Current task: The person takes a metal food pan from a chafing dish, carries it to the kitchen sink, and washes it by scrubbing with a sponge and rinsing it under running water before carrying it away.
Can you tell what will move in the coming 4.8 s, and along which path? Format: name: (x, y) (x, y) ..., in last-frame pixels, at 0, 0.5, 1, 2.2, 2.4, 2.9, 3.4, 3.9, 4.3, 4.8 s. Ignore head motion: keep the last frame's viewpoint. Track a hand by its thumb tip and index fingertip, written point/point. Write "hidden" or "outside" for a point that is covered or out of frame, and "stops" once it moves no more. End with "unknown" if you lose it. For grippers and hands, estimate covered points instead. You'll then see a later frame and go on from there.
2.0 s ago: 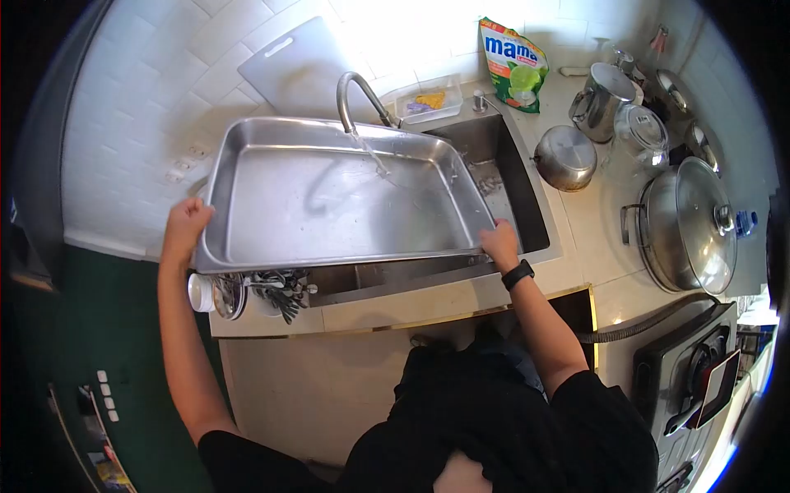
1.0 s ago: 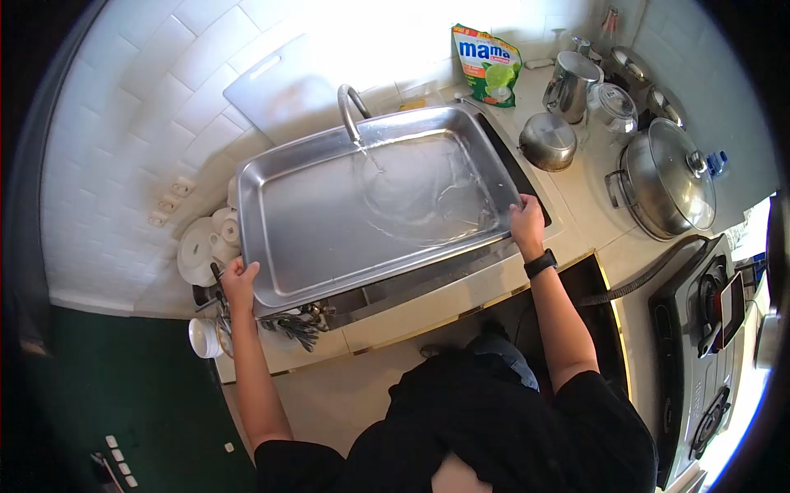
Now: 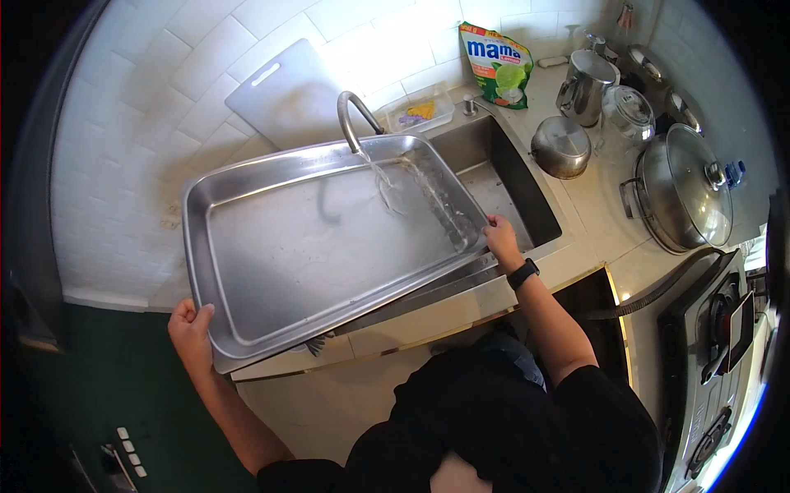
large rectangular steel food pan: (331, 243) (329, 232) (345, 192) (397, 289) (398, 295) (402, 305) (408, 300) (409, 300) (413, 303) (410, 311)
metal faucet lever: (386, 129) (386, 129) (386, 129) (386, 129) (386, 129) (395, 139) (394, 142) (394, 142) (387, 138) (397, 142)
left hand: (207, 305)/(198, 316) (186, 255)/(182, 265) (232, 97)/(220, 108) (256, 361)/(241, 375) (269, 376)/(254, 391) (283, 404)/(271, 417) (312, 413)/(299, 421) (328, 418)/(316, 427) (329, 418)/(318, 427) (338, 428)/(328, 438)
right hand: (486, 229)/(487, 218) (476, 245)/(470, 240) (472, 260)/(474, 262) (559, 239)/(558, 237) (559, 242)/(560, 237) (390, 138)/(385, 139) (411, 101)/(414, 102) (388, 118)/(390, 113) (378, 147)/(380, 146) (413, 117)/(412, 114)

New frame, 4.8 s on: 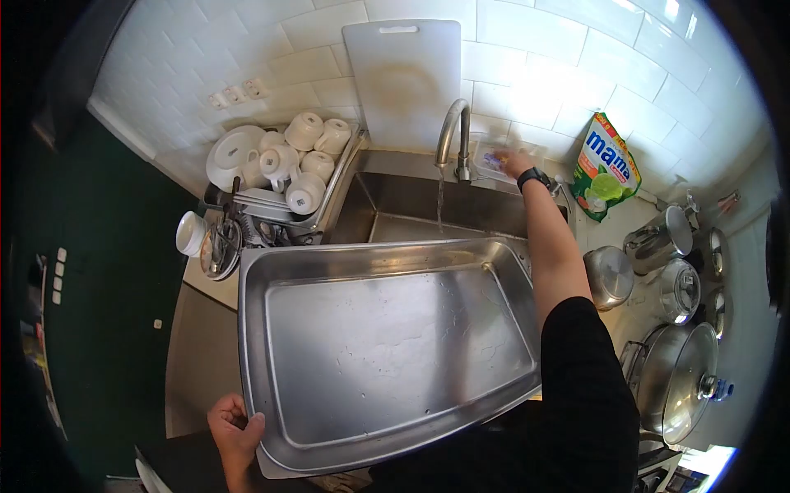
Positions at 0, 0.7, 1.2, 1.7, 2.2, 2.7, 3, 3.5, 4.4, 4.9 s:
large rectangular steel food pan: (391, 351) (385, 363) (370, 393) (376, 398) (389, 382) (413, 356) (420, 351) (409, 360) stops
yellow and purple sponge: (499, 160) (518, 145) (492, 354) (488, 371) (496, 346) (496, 342) (490, 329) (483, 301) (459, 236) (415, 311)
left hand: (259, 416)/(245, 420) (270, 418)/(255, 423) (297, 438)/(286, 444) (322, 446)/(310, 453) (353, 452)/(345, 449) (358, 414)/(366, 414) (369, 420)/(371, 423) (371, 432)/(369, 434) stops
right hand: (501, 162)/(501, 158) (517, 136)/(519, 137) (491, 361)/(490, 352) (491, 381)/(491, 371) (499, 361)/(498, 349) (501, 354)/(498, 344) (491, 342)/(492, 334) (481, 311)/(478, 310) (464, 246)/(461, 241) (426, 334)/(417, 328)

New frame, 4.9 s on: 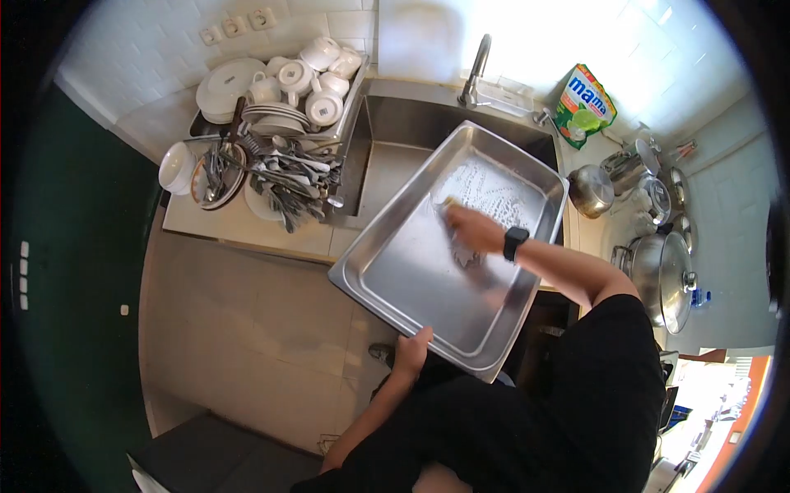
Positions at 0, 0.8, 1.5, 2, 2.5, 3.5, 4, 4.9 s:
large rectangular steel food pan: (453, 248) (452, 253) (451, 250) (454, 241) (462, 242) (458, 235) (452, 230) (445, 231)
yellow and purple sponge: (447, 208) (379, 267) (476, 311) (466, 332) (484, 312) (517, 191) (456, 128) (403, 197)
left hand: (428, 336)/(426, 344) (431, 324)/(413, 305) (425, 325)/(416, 310) (417, 312)/(422, 308) (427, 319)/(422, 308) (427, 326)/(426, 322) (430, 329)/(425, 321) (428, 323)/(423, 309)
right hand: (460, 228)/(451, 224) (388, 274)/(384, 270) (483, 313)/(476, 310) (472, 337)/(472, 335) (495, 318)/(486, 309) (517, 186)/(517, 187) (462, 124)/(465, 121) (405, 194)/(404, 185)

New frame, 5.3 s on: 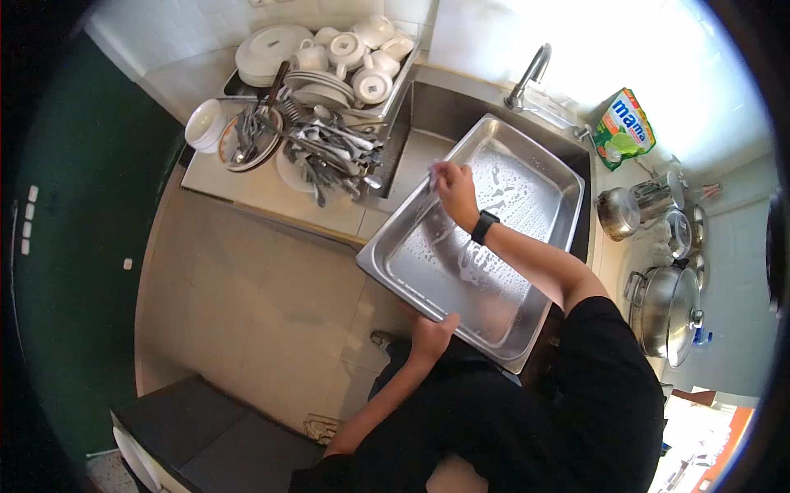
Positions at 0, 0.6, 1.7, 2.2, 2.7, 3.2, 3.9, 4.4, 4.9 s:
large rectangular steel food pan: (478, 238) (481, 240) (486, 237) (493, 236) (496, 235) (496, 235) (491, 234) (496, 234) (499, 240)
yellow and purple sponge: (437, 179) (377, 276) (421, 293) (516, 341) (516, 335) (529, 292) (543, 151) (553, 212) (530, 284)
left hand: (453, 318)/(450, 313) (459, 318)/(451, 303) (464, 324)/(460, 306) (454, 311)/(451, 305) (449, 317)/(450, 311) (453, 320)/(452, 313) (446, 333)/(441, 323) (446, 327)/(440, 313) (448, 320)/(447, 314)
right hand: (440, 178)/(437, 169) (384, 277)/(376, 274) (423, 300)/(415, 295) (527, 352)/(523, 348) (534, 345)/(525, 348) (538, 305)/(533, 305) (545, 157)/(541, 149) (559, 216)/(554, 211) (539, 301)/(528, 291)

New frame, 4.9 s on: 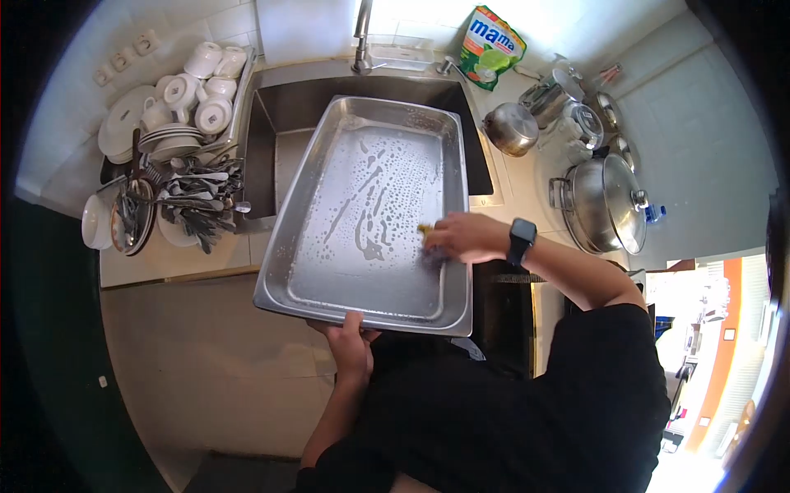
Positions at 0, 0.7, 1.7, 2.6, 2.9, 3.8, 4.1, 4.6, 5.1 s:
large rectangular steel food pan: (373, 212) (378, 212) (354, 200) (344, 194) (345, 195) (341, 198) stops
yellow and purple sponge: (428, 240) (447, 203) (413, 63) (401, 57) stops
left hand: (355, 313)/(353, 306) (354, 312)/(348, 300) (297, 283)/(264, 263) (309, 276)/(277, 262) (310, 275)/(276, 261) stops
right hand: (447, 252)/(430, 248) (460, 207)/(453, 204) (426, 54)/(427, 54) (388, 57)/(381, 59) (387, 56)/(380, 59) (374, 68)/(376, 59) (374, 67)/(377, 60) (346, 80)/(338, 85) (346, 96)/(343, 102)

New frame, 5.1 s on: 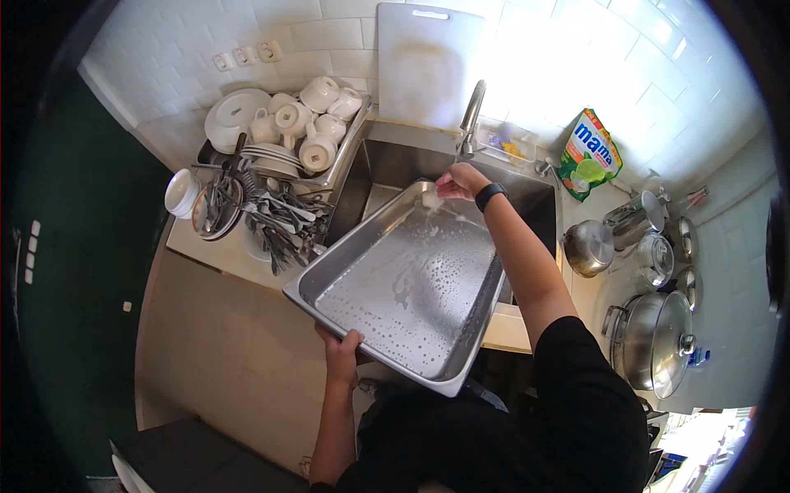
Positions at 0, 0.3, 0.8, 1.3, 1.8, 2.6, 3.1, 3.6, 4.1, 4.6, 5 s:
large rectangular steel food pan: (404, 282) (403, 282) (401, 290) (405, 288) (398, 288) (397, 277) (405, 255) (392, 247) (374, 250) (400, 246) (423, 258)
left hand: (356, 334)/(333, 313) (353, 334)/(331, 312) (347, 336)/(323, 311) (347, 332)/(323, 312) (343, 333)/(325, 312) (349, 311)/(308, 283) (404, 277)/(324, 195) (446, 314)/(353, 200) (260, 324)/(238, 277) (275, 323)/(281, 299) (298, 327)/(308, 308)
right hand: (443, 179)/(439, 184) (440, 157)/(433, 161) (447, 158)/(441, 165) (439, 150)/(438, 155) (435, 156)/(431, 160) (495, 268)/(495, 275) (462, 280)/(462, 280) (445, 278)/(442, 276) (481, 261)/(487, 248) (505, 251)/(519, 229) (529, 251)/(544, 231)

